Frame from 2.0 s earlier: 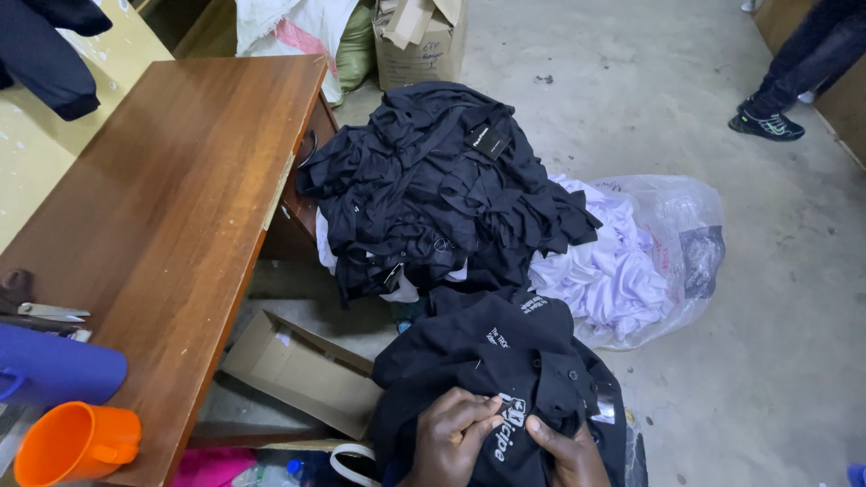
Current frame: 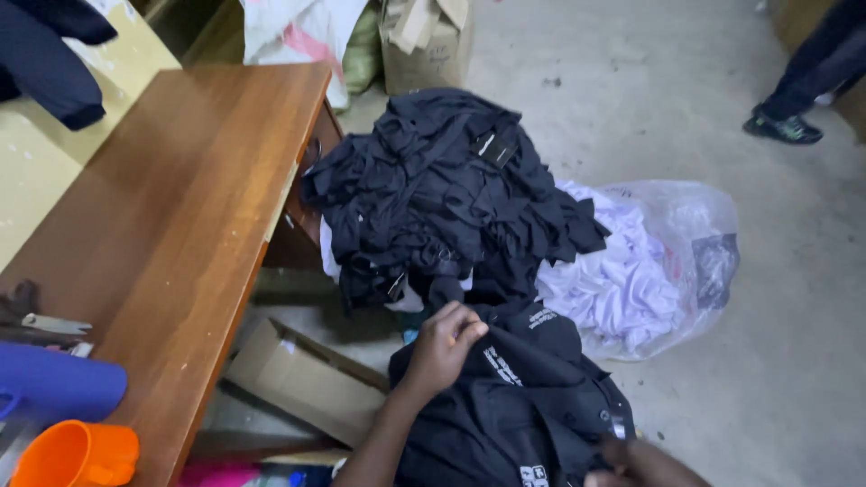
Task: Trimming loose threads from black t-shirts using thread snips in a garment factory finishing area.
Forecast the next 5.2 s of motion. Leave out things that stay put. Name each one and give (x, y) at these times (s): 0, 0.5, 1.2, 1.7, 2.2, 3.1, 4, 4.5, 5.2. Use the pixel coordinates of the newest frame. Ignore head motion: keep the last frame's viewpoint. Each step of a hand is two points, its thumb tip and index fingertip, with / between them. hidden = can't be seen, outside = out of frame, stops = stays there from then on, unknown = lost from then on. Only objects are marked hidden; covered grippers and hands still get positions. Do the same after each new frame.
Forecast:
black t-shirt with white lettering: (503, 406) (480, 406) (487, 410) (482, 412) stops
left hand: (484, 325)/(476, 334) (500, 403)/(535, 356) (498, 445)/(495, 400) (496, 448)/(497, 406) (497, 448)/(490, 401) (489, 441)/(487, 418) (487, 435)/(486, 417) (489, 440)/(486, 422) (497, 459)/(494, 437)
right hand: (591, 458)/(592, 454) (537, 368)/(520, 367) (529, 409)/(517, 398) (526, 414)/(516, 403) (527, 413)/(517, 407) (529, 414)/(519, 402) (523, 419)/(513, 411) (531, 411)/(522, 404) (548, 389)/(533, 386)

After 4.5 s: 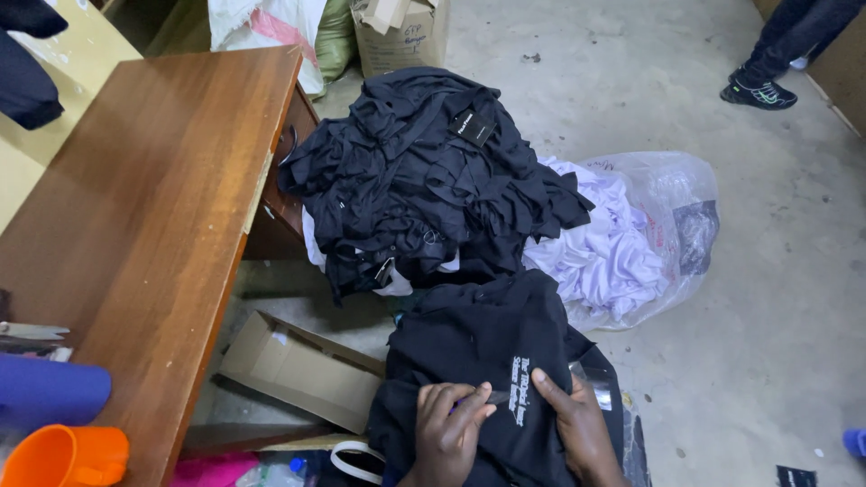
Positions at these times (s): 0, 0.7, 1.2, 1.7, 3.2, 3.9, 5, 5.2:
purple-handled thread snips: (490, 398) (494, 412) (504, 416) (493, 404) (495, 408) (495, 405) (491, 394) (497, 394)
left hand: (491, 402)/(488, 386) (500, 420)/(496, 399) (506, 422)/(503, 403) (497, 410)/(495, 394) (503, 414)/(500, 395) (497, 408)/(496, 395) (503, 399)/(497, 376) (505, 397)/(498, 375)
right hand: (534, 372)/(525, 364) (552, 349)/(536, 346) (553, 349)/(541, 347) (552, 352)/(544, 347) (547, 358)/(531, 353) (539, 365)/(522, 365) (534, 373)/(518, 363) (531, 373)/(514, 363)

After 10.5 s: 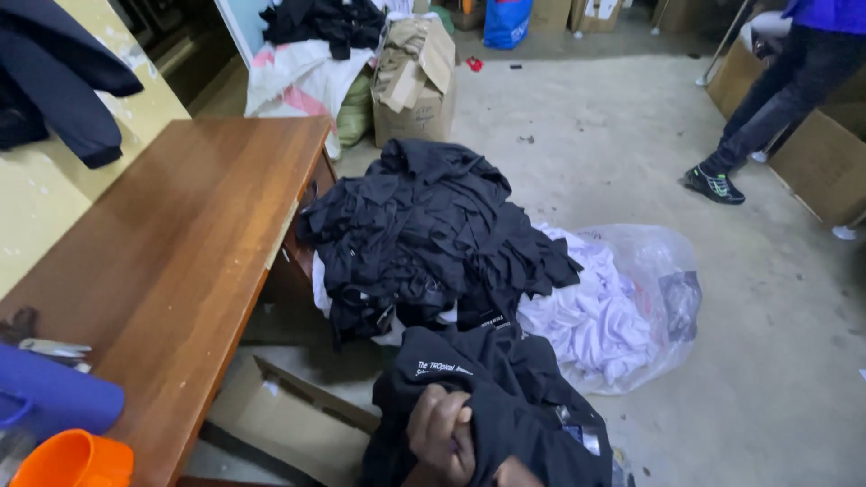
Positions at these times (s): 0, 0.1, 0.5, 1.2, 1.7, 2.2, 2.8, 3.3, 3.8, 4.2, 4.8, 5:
purple-handled thread snips: (455, 440) (418, 428) (433, 348) (504, 454) (506, 458) (504, 457) (505, 459) (505, 460) (504, 457) (499, 459) (499, 461) (501, 453)
left hand: (459, 412)/(467, 397) (432, 406)/(436, 391) (441, 354)/(432, 348) (512, 455)/(506, 424) (521, 461)/(511, 427) (521, 460)/(513, 428) (517, 460)/(511, 429) (518, 461)/(511, 428) (521, 464)/(517, 430) (516, 463)/(510, 431) (516, 456)/(515, 433) (508, 453)/(502, 426)

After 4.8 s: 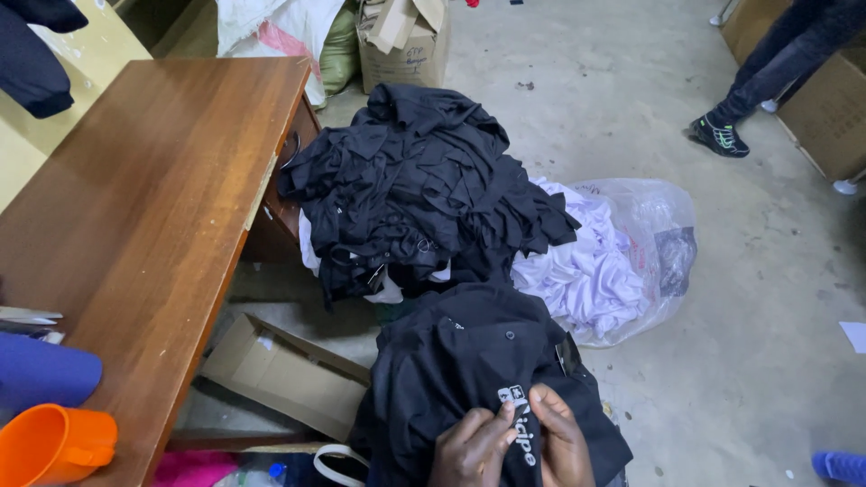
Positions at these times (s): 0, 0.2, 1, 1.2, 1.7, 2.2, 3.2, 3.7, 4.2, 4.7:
purple-handled thread snips: (495, 436) (497, 427) (500, 420) (496, 410) (478, 399) (484, 402) (480, 398) (483, 396) (484, 405) (481, 407)
left hand: (512, 430)/(512, 408) (504, 427)/(499, 400) (498, 422)/(501, 406) (494, 417)/(496, 396) (486, 415)/(499, 391) (484, 414)/(494, 388) (484, 412)/(496, 388) (485, 402)/(496, 388) (486, 412)/(495, 393) (488, 413)/(495, 392)

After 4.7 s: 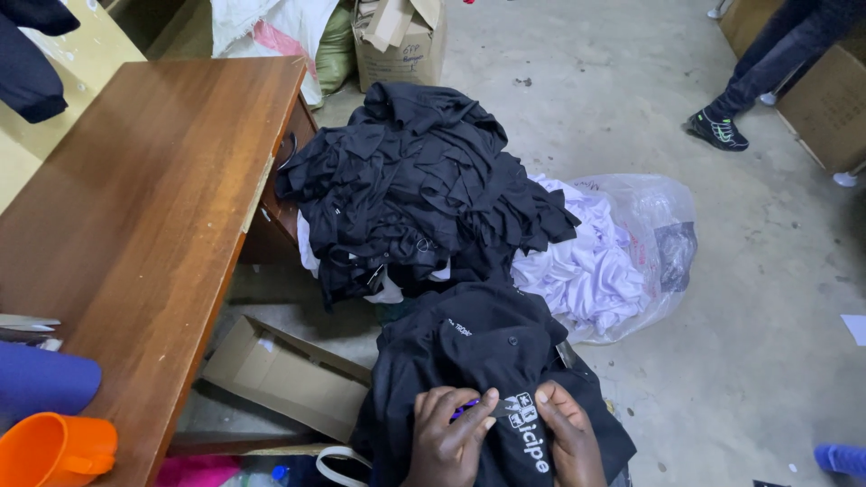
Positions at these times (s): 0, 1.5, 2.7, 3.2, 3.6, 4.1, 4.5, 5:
purple-handled thread snips: (482, 407) (489, 417) (486, 408) (492, 403) (488, 405) (491, 422) (487, 411) (478, 403)

